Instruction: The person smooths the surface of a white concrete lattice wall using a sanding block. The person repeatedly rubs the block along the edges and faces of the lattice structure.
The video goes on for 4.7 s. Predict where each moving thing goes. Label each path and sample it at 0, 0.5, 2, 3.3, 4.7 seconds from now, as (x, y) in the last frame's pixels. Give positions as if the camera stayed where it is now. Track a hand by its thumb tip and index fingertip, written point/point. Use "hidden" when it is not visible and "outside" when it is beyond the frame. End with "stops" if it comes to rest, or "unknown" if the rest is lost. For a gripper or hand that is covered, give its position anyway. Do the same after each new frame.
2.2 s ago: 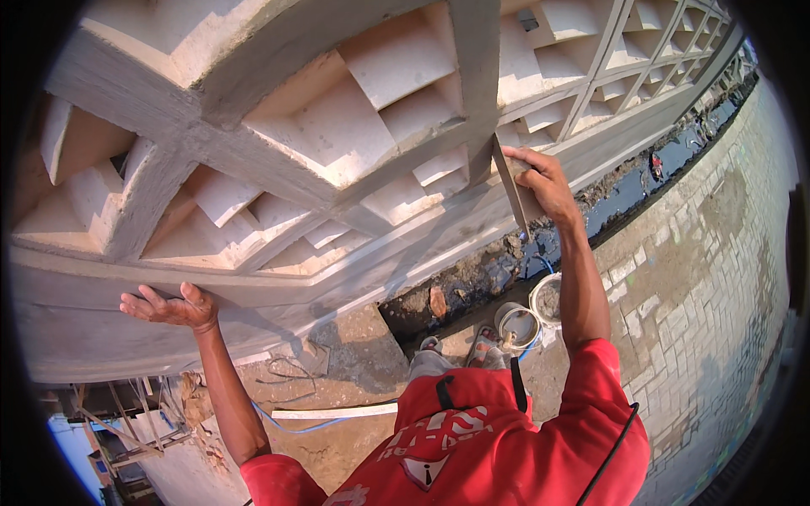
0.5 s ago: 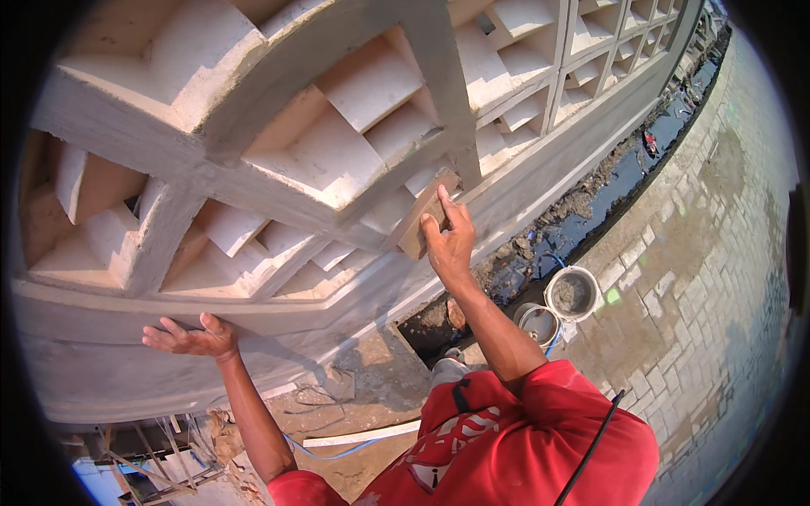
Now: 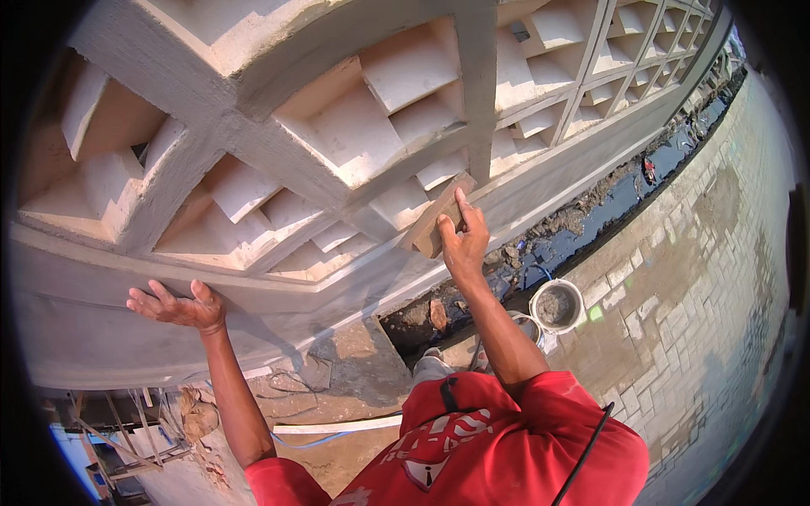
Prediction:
flat rectangular trowel with wooden block handle: (437, 216) (463, 203) (456, 210) (543, 186) (456, 198)
right hand: (447, 215)/(464, 185) (469, 202)/(482, 171) (470, 212)/(473, 178) (550, 181)/(528, 173) (465, 203)/(480, 182)

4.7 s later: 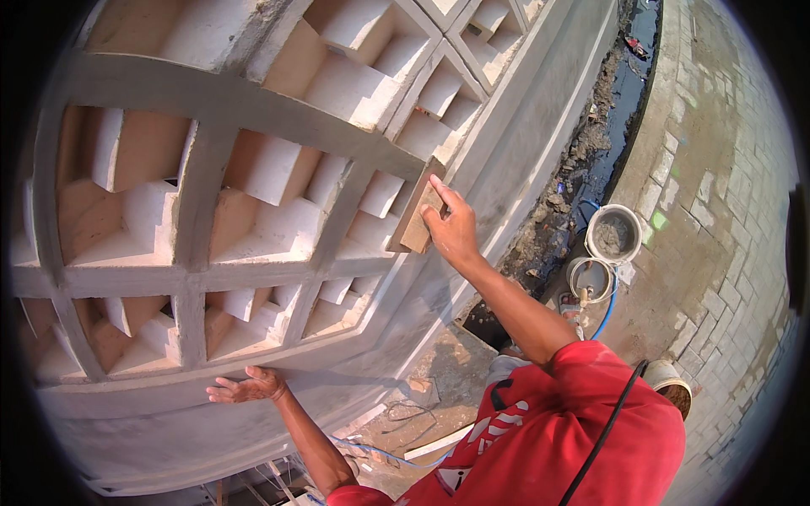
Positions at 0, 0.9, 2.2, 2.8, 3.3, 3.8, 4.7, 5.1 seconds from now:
flat rectangular trowel with wooden block handle: (418, 206) (406, 219) (390, 173) (572, 229) (610, 298) (587, 290) (437, 187) (402, 156)
right hand: (426, 207)/(433, 177) (412, 219)/(416, 185) (398, 178)/(386, 140) (577, 220)/(572, 209) (618, 293)/(613, 294) (592, 278)/(597, 284) (455, 204)/(430, 160) (425, 171)/(388, 136)

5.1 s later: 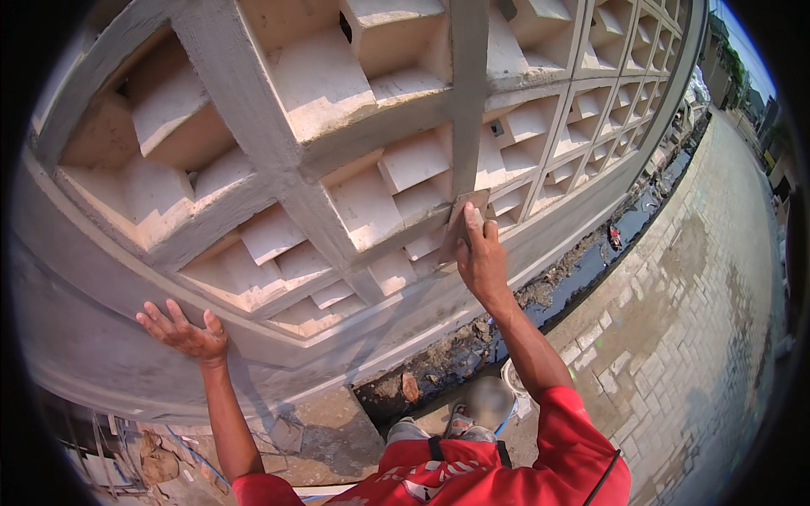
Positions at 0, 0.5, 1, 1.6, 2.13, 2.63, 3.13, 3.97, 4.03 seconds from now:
flat rectangular trowel with wooden block handle: (463, 225) (458, 239) (438, 261) (420, 262) (420, 263) (362, 326) (424, 270) (433, 275) (435, 275)
right hand: (467, 246)/(470, 205) (460, 260)/(462, 221) (440, 275)/(450, 238) (417, 275)/(441, 239) (412, 280)/(432, 247) (368, 329)/(378, 292) (437, 280)/(435, 245) (440, 275)/(452, 244) (441, 278)/(454, 248)

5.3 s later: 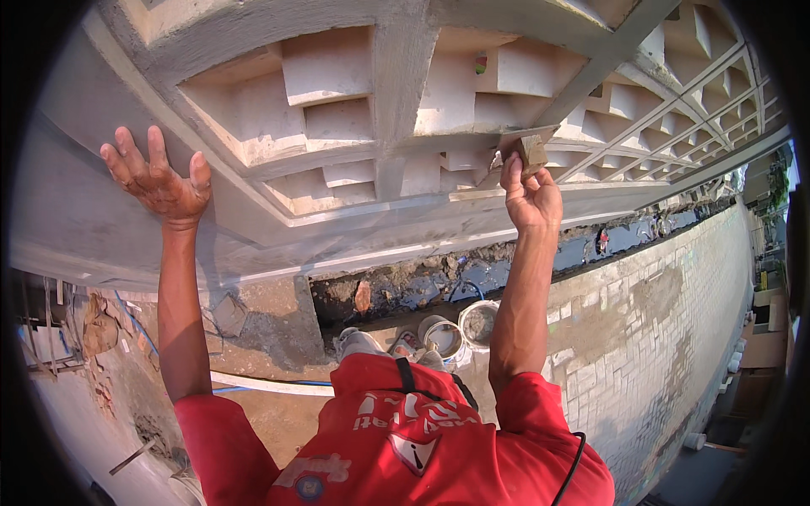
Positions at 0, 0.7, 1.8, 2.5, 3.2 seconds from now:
flat rectangular trowel with wooden block handle: (521, 152) (519, 158) (548, 128) (532, 137) (519, 170)
right hand: (533, 166)/(522, 158) (528, 171)/(513, 161) (563, 146)/(539, 134) (544, 156)/(526, 144) (525, 182)/(508, 172)

